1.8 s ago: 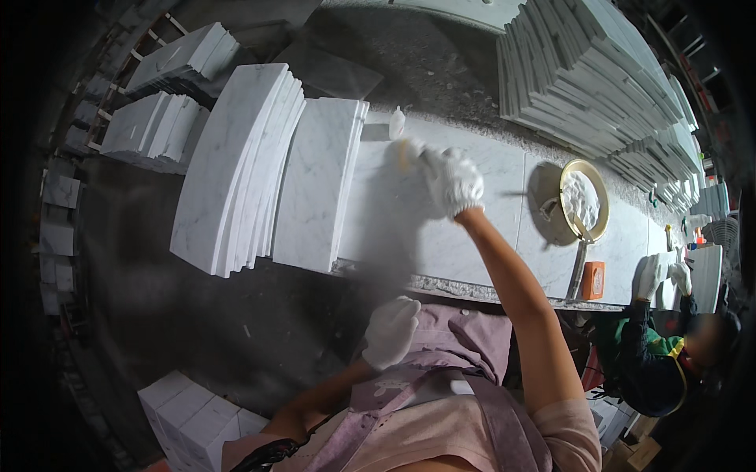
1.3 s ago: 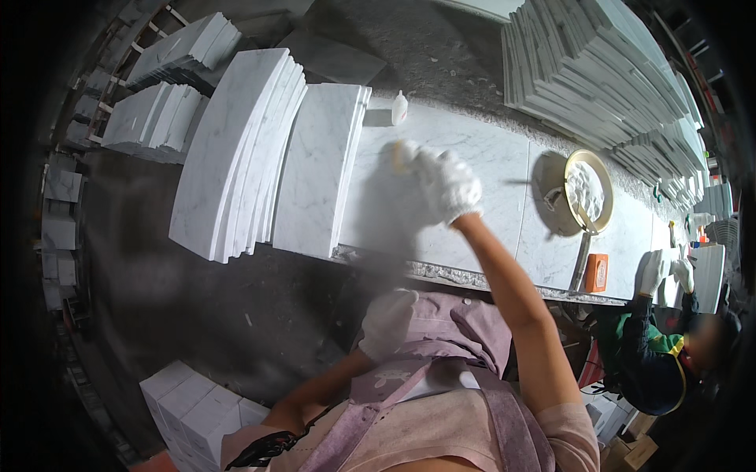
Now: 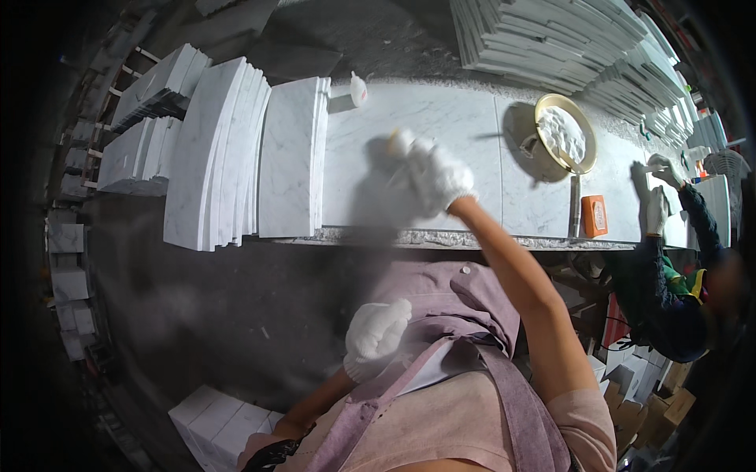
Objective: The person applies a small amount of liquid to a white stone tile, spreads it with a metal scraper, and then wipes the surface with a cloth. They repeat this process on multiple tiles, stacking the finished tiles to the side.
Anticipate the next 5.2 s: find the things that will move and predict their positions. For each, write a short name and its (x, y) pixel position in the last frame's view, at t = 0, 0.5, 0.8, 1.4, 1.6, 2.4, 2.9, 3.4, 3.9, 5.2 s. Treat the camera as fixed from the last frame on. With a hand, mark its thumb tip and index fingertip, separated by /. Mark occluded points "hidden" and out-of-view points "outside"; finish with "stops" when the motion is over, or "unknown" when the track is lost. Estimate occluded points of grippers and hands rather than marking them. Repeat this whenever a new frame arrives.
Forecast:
white work glove with yellow cuff: (408, 159) (493, 187) (366, 238) (429, 83) (427, 76) stops
left hand: (403, 320)/(407, 311) (415, 332)/(418, 319) (432, 337)/(434, 329) (427, 315)/(436, 301) (433, 304)/(440, 289) (423, 138)/(421, 137) (424, 136)/(419, 132) (427, 138)/(420, 131) (409, 298)/(400, 291) (504, 287)/(511, 277)
right hand: (407, 162)/(419, 153) (508, 192)/(506, 177) (386, 247)/(381, 235) (434, 130)/(465, 98) (470, 186)/(476, 168) (490, 284)/(487, 276) (492, 285)/(489, 277) (493, 286)/(490, 277) (507, 305)/(505, 294) (491, 342)/(490, 336)

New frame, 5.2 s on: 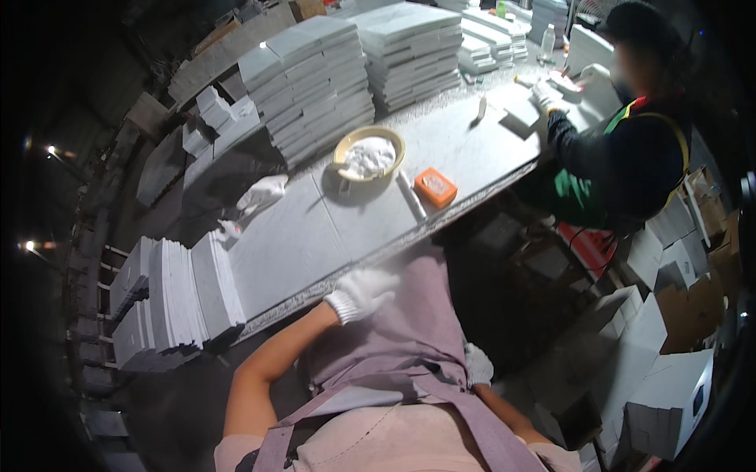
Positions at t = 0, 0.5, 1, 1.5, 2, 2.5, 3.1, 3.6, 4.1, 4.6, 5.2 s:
left hand: (390, 298)/(389, 287) (370, 272)/(386, 262) (367, 276)/(384, 263) (369, 277)/(384, 263) (371, 277)/(385, 263) (368, 276)/(384, 268) (407, 264)/(411, 257) (435, 224)/(437, 225) (450, 195)/(455, 195) (478, 84)/(483, 85) (476, 66)/(460, 71)
right hand: (465, 353)/(466, 349) (462, 357)/(465, 355) (463, 354)/(465, 354) (460, 357)/(465, 358) (463, 373)/(467, 376) (490, 354)/(492, 360) (541, 270)/(539, 276) (523, 172)/(523, 187) (480, 90)/(467, 100) (491, 41)/(488, 42) (484, 59)/(490, 63)

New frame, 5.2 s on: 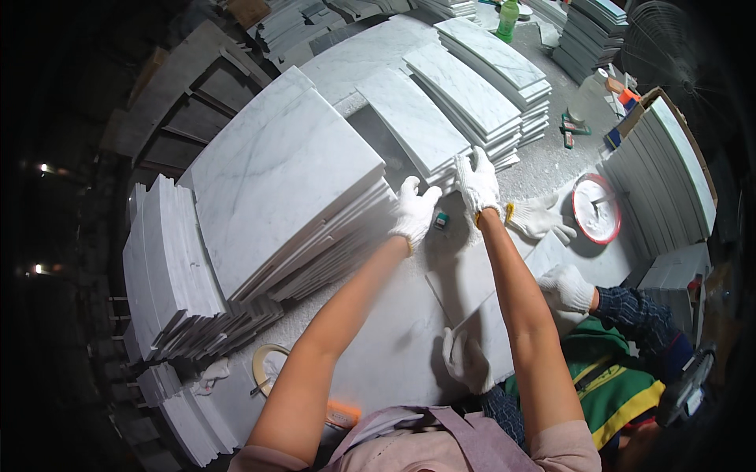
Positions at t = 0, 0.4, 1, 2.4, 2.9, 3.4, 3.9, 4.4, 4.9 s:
bunch of narrow white marble tiles: (412, 120) (409, 116) (412, 121) (412, 128) (441, 107) (263, 368) (277, 452) (262, 428) (265, 419)
left hand: (439, 189)/(415, 180) (429, 159)/(410, 170) (427, 154)/(415, 169) (423, 162)/(423, 177) (450, 205)/(426, 202) (250, 466)/(245, 394) (270, 449)/(276, 439) (268, 456)/(275, 447) (283, 450)/(286, 446)
right hand: (461, 157)/(474, 151) (456, 145)/(461, 156) (450, 157)/(458, 158) (427, 159)/(427, 156) (471, 167)/(463, 158) (342, 436)/(339, 402) (293, 471)/(309, 448) (275, 442)/(290, 426) (311, 447)/(314, 441)

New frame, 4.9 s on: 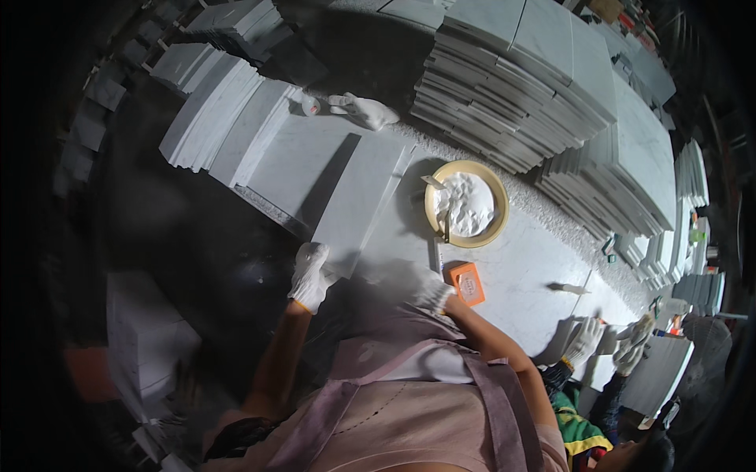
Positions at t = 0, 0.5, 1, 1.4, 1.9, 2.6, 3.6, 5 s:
small white squeeze bottle: hidden hidden (573, 289) (573, 289) (573, 289) (573, 289) (573, 289) (595, 257)
left hand: (321, 247)/(325, 246) (309, 204)/(299, 188) (476, 292)/(481, 269) (485, 317)/(487, 293) (500, 306)/(503, 289) (509, 312)/(512, 290) (620, 271)/(612, 260) (572, 260)/(580, 245)
right hand: (382, 280)/(379, 274) (447, 289)/(442, 280) (652, 263)/(650, 257) (625, 236)/(645, 243) (622, 238)/(644, 232) (622, 242)/(642, 233) (632, 250)/(627, 254) (629, 254)/(628, 253)

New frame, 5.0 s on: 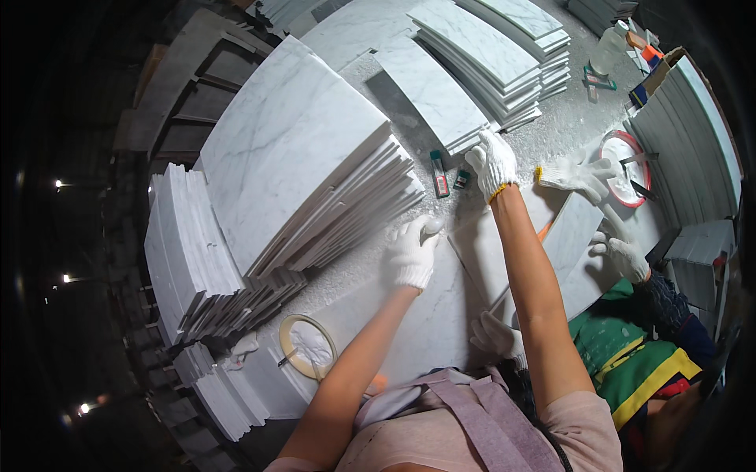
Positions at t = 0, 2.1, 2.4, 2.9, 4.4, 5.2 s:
bunch of narrow white marble tiles: (432, 94) (429, 108) (433, 111) (437, 127) (300, 403) (291, 393)
left hand: (435, 240)/(424, 220) (438, 152)/(440, 159) (448, 167)/(440, 172) (417, 278)/(377, 241) (322, 435)/(328, 429) (285, 406)/(287, 407)
right hand: (480, 130)/(480, 129) (419, 107)/(435, 113) (433, 119)/(444, 120) (454, 160)/(465, 155) (309, 419)/(322, 408) (333, 411)/(340, 404)

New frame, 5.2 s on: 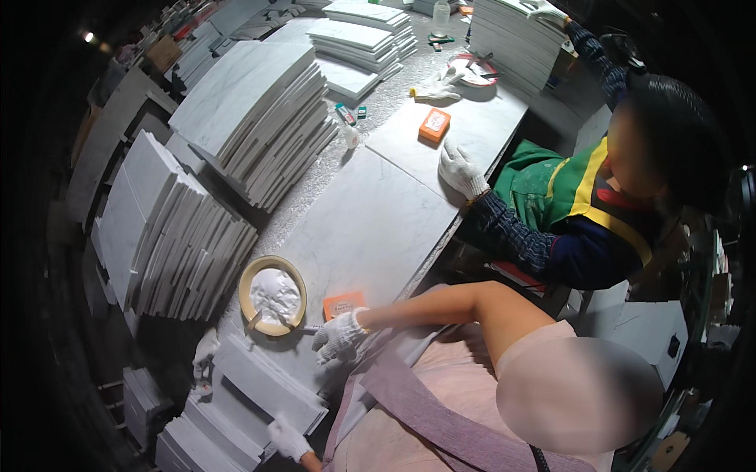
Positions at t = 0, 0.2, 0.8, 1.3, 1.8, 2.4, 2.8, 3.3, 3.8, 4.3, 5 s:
left hand: (272, 416)/(275, 422) (225, 413)/(224, 415) (246, 361)/(228, 354) (250, 359)/(230, 349) (339, 422)/(315, 427) (398, 414)/(383, 414) (385, 448)/(381, 446) (360, 432)/(363, 427) (368, 413)/(371, 412) (370, 435)/(382, 433) (327, 462)/(327, 463)
right hand: (322, 363)/(327, 359) (327, 375)/(322, 364) (326, 371)/(323, 357) (341, 368)/(331, 361) (344, 379)/(344, 377) (350, 373)/(326, 378) (348, 378)/(321, 383) (342, 377)/(320, 384) (341, 374)/(324, 381) (342, 364)/(331, 369) (347, 362)/(332, 369)

